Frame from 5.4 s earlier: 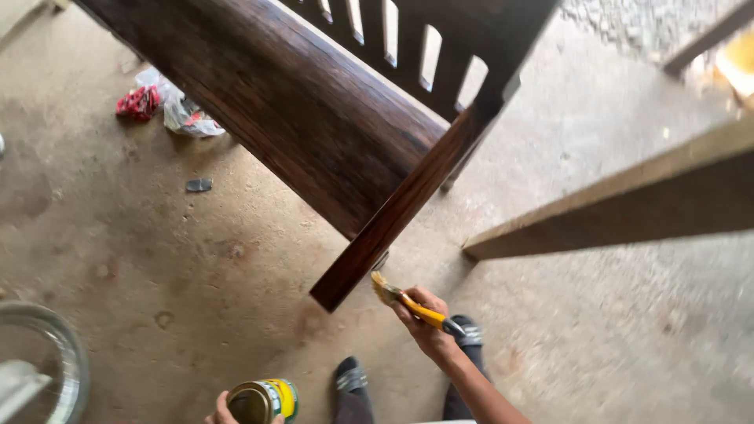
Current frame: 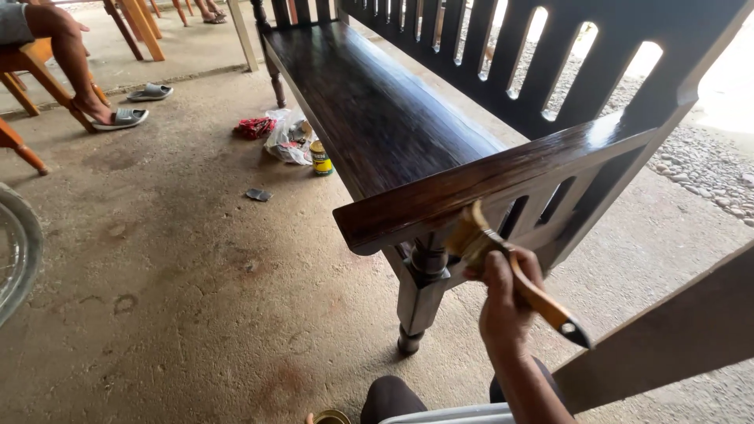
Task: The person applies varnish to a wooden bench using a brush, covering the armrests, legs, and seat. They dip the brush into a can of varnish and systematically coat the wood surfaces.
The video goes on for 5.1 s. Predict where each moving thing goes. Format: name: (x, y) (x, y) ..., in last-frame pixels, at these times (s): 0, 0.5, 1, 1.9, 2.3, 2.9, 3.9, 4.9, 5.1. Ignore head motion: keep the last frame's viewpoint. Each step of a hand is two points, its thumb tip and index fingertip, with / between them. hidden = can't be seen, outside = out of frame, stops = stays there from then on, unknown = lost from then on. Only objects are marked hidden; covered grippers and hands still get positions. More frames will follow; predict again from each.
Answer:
yellow-handled paintbrush: (516, 276) (501, 274) (516, 294) (514, 271) (533, 229) (523, 234) (581, 217) (606, 215) (599, 216)
right hand: (502, 256)/(502, 250) (498, 265)/(496, 271) (507, 279)/(494, 276) (501, 257)/(502, 251) (507, 228)/(503, 218) (497, 233)/(492, 228) (575, 203)/(565, 195) (597, 194)/(588, 195) (595, 195)/(589, 195)

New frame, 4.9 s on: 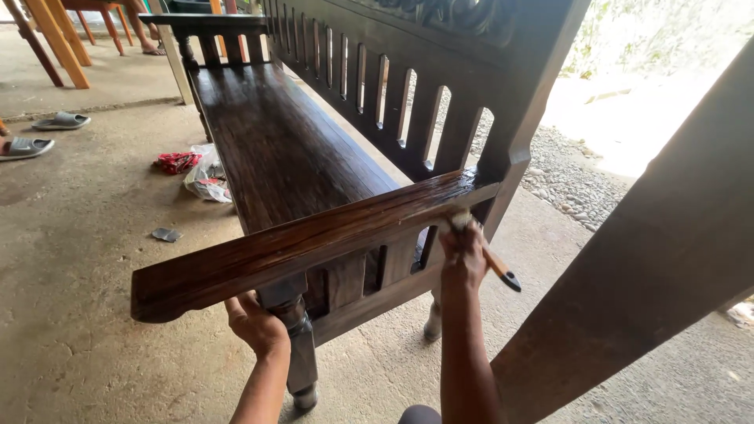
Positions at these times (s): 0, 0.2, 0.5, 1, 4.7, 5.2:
yellow-handled paintbrush: (483, 249) (475, 249) (509, 231) (484, 255) (355, 400) (367, 341)
right hand: (475, 229)/(468, 230) (470, 231)/(466, 230) (499, 219)/(498, 219) (463, 243)/(464, 237) (345, 381)/(345, 384) (349, 340)/(347, 334)

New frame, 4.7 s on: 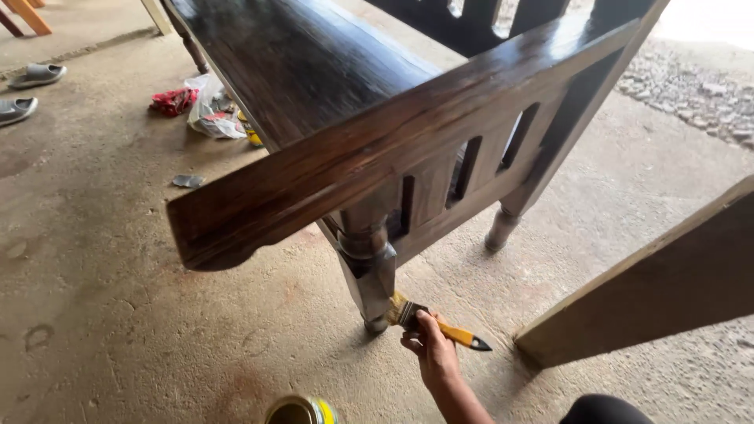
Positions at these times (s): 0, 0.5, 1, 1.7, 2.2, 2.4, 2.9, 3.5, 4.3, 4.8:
yellow-handled paintbrush: (437, 326) (450, 268) (445, 284) (441, 282) (453, 257) (464, 254) (432, 277) (432, 276) (424, 300) (425, 269)
open green and yellow varnish can: hidden (315, 371) (340, 368) (371, 358) (359, 349) (360, 348) (358, 345) (358, 348) (363, 342) (364, 344)
right hand: (424, 310)/(422, 312) (430, 269)/(424, 263) (427, 268)/(432, 267) (418, 281)/(416, 275) (436, 258)/(432, 252) (436, 257)/(432, 249) (419, 272)/(417, 266) (413, 272)/(409, 271) (411, 292)/(406, 297) (412, 262)/(409, 268)

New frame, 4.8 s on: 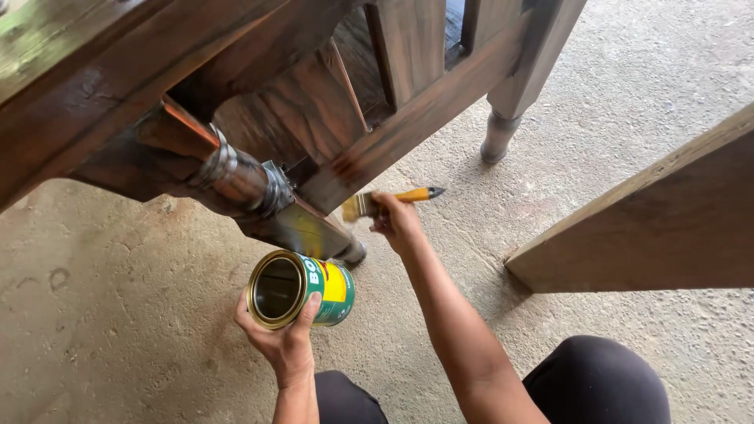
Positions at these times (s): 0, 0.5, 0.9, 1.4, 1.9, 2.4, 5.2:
yellow-handled paintbrush: (392, 200) (392, 218) (456, 173) (409, 207) (365, 289) (347, 316) (481, 150)
open green and yellow varnish can: (299, 290) (305, 288) (303, 294) (302, 290) (297, 328) (293, 345) hidden
left hand: (313, 297)/(254, 286) (318, 296)/(258, 286) (318, 297)/(260, 286) (324, 294)/(264, 281) (335, 338)/(251, 312) (343, 356)/(256, 324) outside
right hand: (376, 192)/(375, 199) (376, 216)/(379, 224) (442, 165)/(437, 160) (410, 183)/(413, 185) (332, 302)/(336, 287) (328, 330)/(330, 310) (464, 134)/(467, 135)

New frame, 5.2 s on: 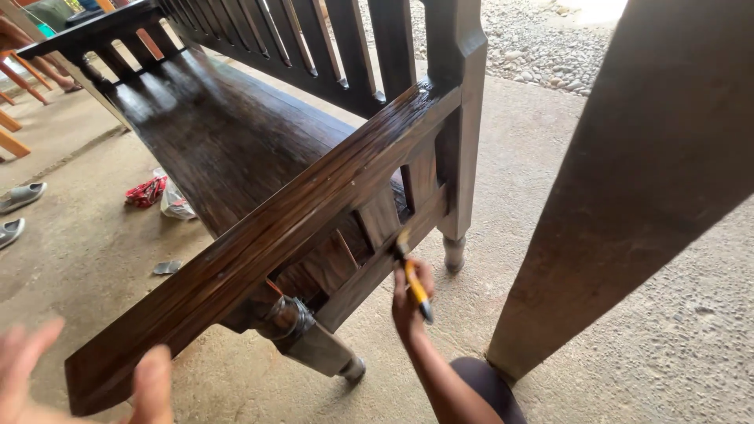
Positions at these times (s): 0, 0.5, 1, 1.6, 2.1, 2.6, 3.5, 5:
yellow-handled paintbrush: (412, 276) (417, 254) (407, 261) (395, 262) (453, 256) (448, 225) (455, 219) (459, 190)
left hand: (145, 359)/(68, 359) (211, 274)/(102, 261) (208, 259)/(90, 253) (208, 260)/(123, 256) (205, 252)/(139, 256) (200, 255)/(148, 256) stops
right hand: (399, 267)/(401, 267) (400, 233)/(398, 241) (391, 244)/(391, 248) (381, 245)/(382, 253) (441, 237)/(444, 245) (439, 204)/(437, 209) (441, 201)/(442, 204) (448, 178)/(449, 186)

